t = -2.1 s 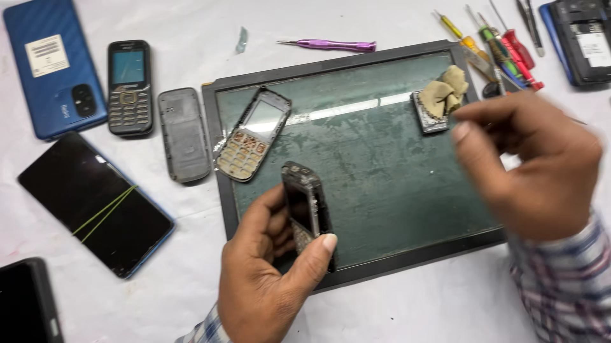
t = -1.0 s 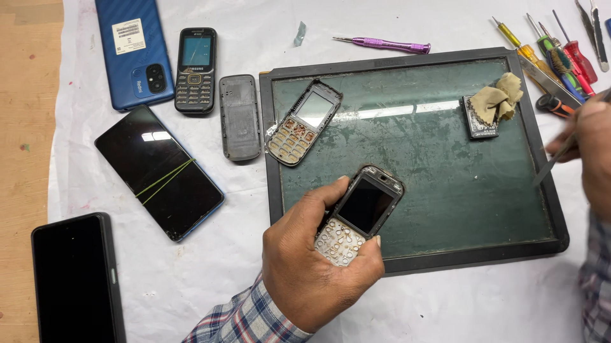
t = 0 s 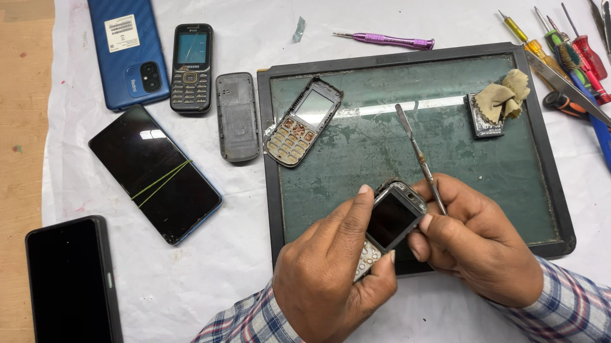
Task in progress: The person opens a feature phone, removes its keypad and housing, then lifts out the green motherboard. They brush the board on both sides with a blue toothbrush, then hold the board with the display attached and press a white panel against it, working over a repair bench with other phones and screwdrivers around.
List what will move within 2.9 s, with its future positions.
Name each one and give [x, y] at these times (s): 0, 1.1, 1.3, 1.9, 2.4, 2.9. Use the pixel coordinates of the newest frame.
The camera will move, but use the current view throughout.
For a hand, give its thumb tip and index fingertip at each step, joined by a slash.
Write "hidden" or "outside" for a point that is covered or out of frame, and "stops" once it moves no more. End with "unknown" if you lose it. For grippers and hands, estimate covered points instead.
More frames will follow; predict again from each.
green phone motherboard with display: [384, 229] [374, 216] [376, 215] [379, 216] [388, 212] [403, 205]
black inner phone housing: [401, 210] [415, 226] [426, 230] [556, 119] [547, 118] [533, 114]
metal pry tool: [421, 160] [460, 146] [466, 146] outside [596, 54] outside
left hand: [385, 258]/[363, 186] [384, 241]/[367, 198] [384, 244]/[371, 201] [387, 252]/[369, 209] [390, 251]/[376, 207] [400, 247]/[392, 198]
right hand: [431, 219]/[408, 201] [455, 188]/[432, 189] [458, 183]/[436, 182] [601, 75]/[580, 78] [577, 83]/[585, 85] outside

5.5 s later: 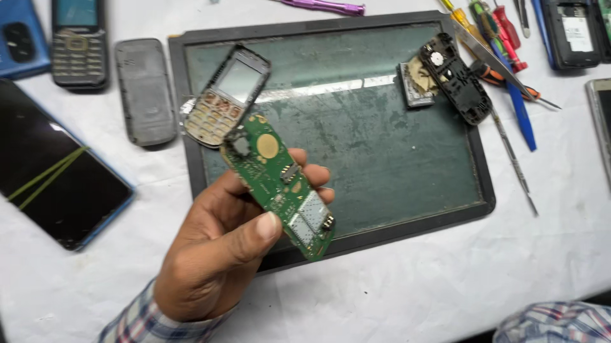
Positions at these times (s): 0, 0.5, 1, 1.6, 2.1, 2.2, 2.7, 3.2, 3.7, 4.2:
green phone motherboard with display: [280, 186] [280, 173] [299, 154] [311, 143] [311, 152] [315, 158] [317, 190] [323, 221] [320, 221] [307, 258]
left hand: [272, 220]/[296, 157] [275, 204]/[284, 132] [301, 178]/[297, 117] [310, 157]/[304, 112] [311, 167]/[305, 120] [312, 172]/[306, 124] [315, 216]/[308, 165] [320, 253]/[308, 193] [318, 255]/[307, 194] [309, 288]/[292, 248]

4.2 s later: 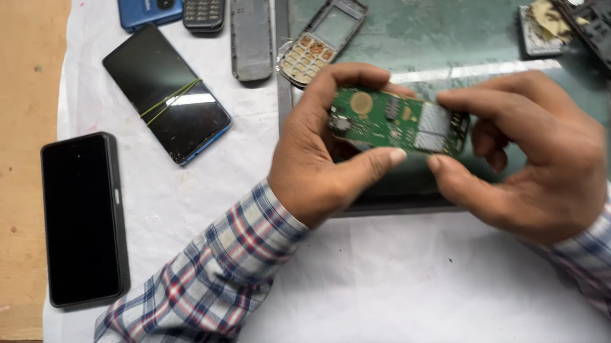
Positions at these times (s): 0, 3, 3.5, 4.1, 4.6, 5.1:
green phone motherboard with display: [398, 122] [239, 312] [175, 272] [42, 308] outside outside
left hand: [399, 155]/[382, 85] [246, 331]/[231, 299] [187, 299]/[139, 243] [84, 319]/[16, 280] outside outside

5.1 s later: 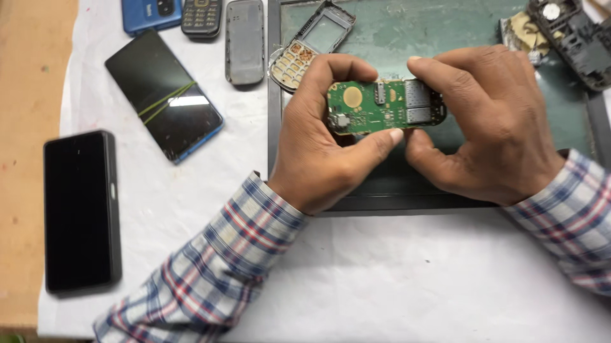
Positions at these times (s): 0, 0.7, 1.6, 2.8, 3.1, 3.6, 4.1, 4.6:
green phone motherboard with display: [385, 105] [402, 121] [503, 58] [471, 92] [451, 124] [426, 137] [429, 142] [438, 142]
green work board with black frame: [430, 86] [430, 86] [473, 102] [448, 149] [433, 153] stops
left hand: [395, 132]/[366, 84] [406, 150]/[383, 94] [464, 231]/[440, 201] [429, 267]/[416, 255] [408, 159]/[376, 116] [401, 168]/[394, 93] [410, 166]/[404, 109] [422, 167]/[418, 112]
right hand: [419, 131]/[416, 63] [440, 146]/[437, 83] [502, 100]/[537, 64] [483, 130]/[505, 71] [462, 159]/[470, 97] [446, 175]/[442, 111] [449, 174]/[446, 114] [457, 173]/[456, 113]

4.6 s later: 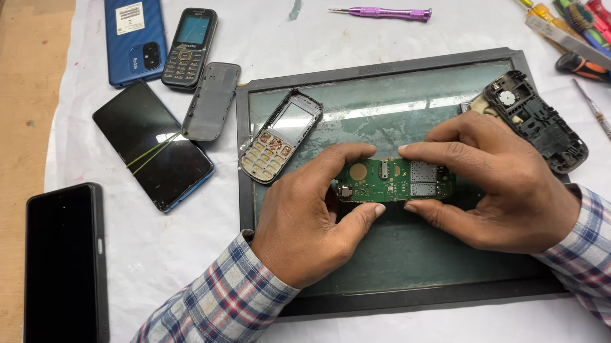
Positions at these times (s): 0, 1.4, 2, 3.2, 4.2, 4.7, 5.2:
green phone motherboard with display: [393, 181] [394, 183] [365, 183] [344, 196] [342, 195] [327, 186] [336, 184]
blue toothbrush: [597, 40] [597, 40] [597, 40] [597, 40] [597, 40] [597, 40] [521, 86]
long silver tweezers: [568, 40] [568, 40] [568, 40] [571, 53] [521, 56] stops
left hand: [378, 210]/[369, 152] [378, 210]/[368, 154] [342, 179]/[350, 133] [323, 168]/[346, 142] [323, 167]/[346, 145] [309, 146]/[349, 137] [314, 142]/[362, 134]
right hand: [419, 211]/[408, 149] [420, 221]/[412, 151] [448, 166]/[443, 139] [570, 72]/[602, 54] [578, 35]/[606, 33] unknown

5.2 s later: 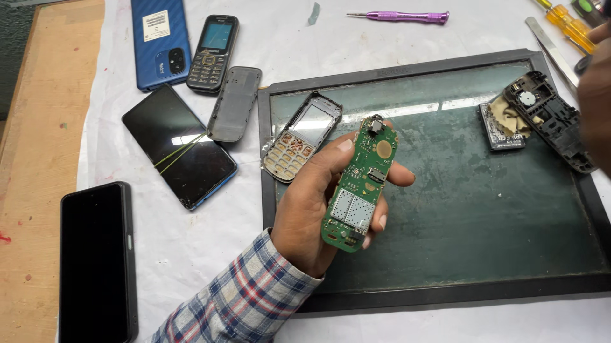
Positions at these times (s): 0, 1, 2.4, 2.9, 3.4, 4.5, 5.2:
green phone motherboard with display: [360, 184] [370, 165] [377, 179] [381, 185] [389, 194] [385, 190] [372, 185]
blue toothbrush: [576, 117] [434, 157] [435, 180] [447, 149] [455, 116] [456, 114] [445, 125]
left hand: [339, 142]/[385, 134] [343, 132]/[367, 116] [347, 142]/[374, 102] [352, 149]/[380, 106] [378, 162]/[391, 109] [366, 157]/[400, 137] [348, 145]/[399, 146]
right hand: [556, 86]/[558, 49] [446, 158]/[432, 143] [441, 174]/[430, 157] [462, 145]/[445, 131] [475, 119]/[463, 98] [472, 118]/[465, 106] [463, 130]/[454, 112]

